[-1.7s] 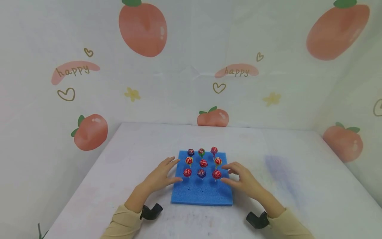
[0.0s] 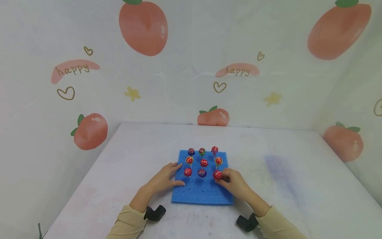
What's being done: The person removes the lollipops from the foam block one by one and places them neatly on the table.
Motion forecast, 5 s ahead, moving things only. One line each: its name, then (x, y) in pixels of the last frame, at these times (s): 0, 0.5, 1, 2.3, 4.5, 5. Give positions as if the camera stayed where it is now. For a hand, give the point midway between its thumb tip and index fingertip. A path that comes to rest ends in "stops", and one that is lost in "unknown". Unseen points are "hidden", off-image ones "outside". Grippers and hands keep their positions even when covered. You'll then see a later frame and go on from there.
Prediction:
red lollipop: (218, 175) (218, 174) (221, 170) (235, 162) (231, 162) (231, 161)
right hand: (214, 182) (215, 182) (217, 179) (231, 172) stops

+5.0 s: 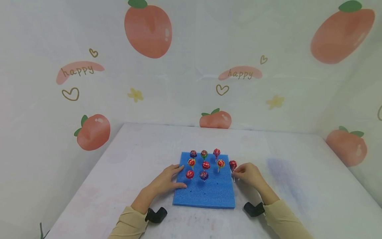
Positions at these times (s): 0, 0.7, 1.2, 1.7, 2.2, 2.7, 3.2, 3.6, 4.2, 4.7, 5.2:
yellow and red lollipop: (221, 163) (221, 163) (221, 163) (221, 163) (220, 164) (220, 164) (221, 163) (221, 162) (223, 160) (226, 159) (229, 158)
right hand: (233, 177) (234, 175) (229, 170) (219, 171) (217, 173) (217, 171) (216, 170) (217, 168) (219, 168) (222, 168) (226, 168)

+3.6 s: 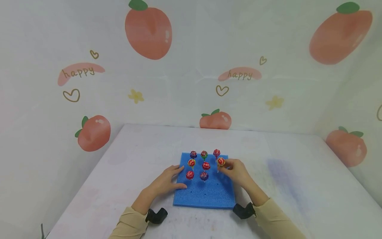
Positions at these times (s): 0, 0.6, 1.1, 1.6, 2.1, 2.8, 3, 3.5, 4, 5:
yellow and red lollipop: (221, 162) (223, 160) (226, 160) (229, 159) (234, 159) (239, 159) (240, 160) (242, 161) stops
right hand: (217, 169) (219, 168) (222, 168) (226, 168) (230, 168) (236, 170) (237, 170) (239, 171) (241, 172) (242, 173)

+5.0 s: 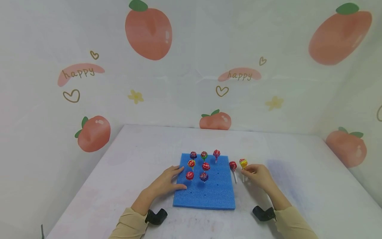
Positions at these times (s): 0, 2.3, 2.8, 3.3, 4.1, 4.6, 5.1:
right hand: (242, 174) (241, 176) (241, 176) (241, 176) (241, 176) (242, 172) (235, 164)

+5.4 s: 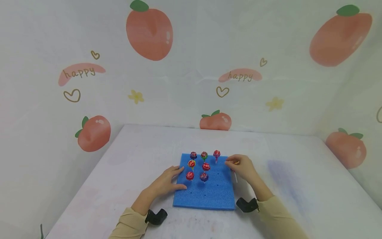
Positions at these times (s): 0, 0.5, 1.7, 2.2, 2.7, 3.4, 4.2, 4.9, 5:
pink lollipop: (217, 154) (217, 154) (218, 152) (221, 152) (224, 153) (229, 154) (236, 155) (240, 155) (242, 156)
right hand: (225, 163) (216, 161) (215, 158) (217, 158) (221, 159) (226, 161) (233, 161) (238, 162) (239, 162)

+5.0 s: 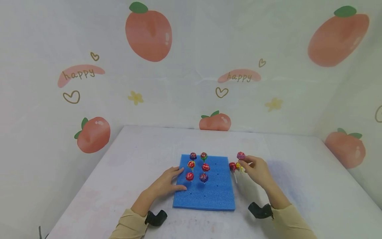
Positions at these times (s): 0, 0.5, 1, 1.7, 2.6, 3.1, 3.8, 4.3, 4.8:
pink lollipop: (241, 156) (244, 155) (247, 155) (251, 156) (251, 158) (251, 161) (249, 164) (248, 165) (247, 166)
right hand: (238, 162) (242, 162) (245, 162) (250, 163) (251, 166) (250, 170) (249, 172) stops

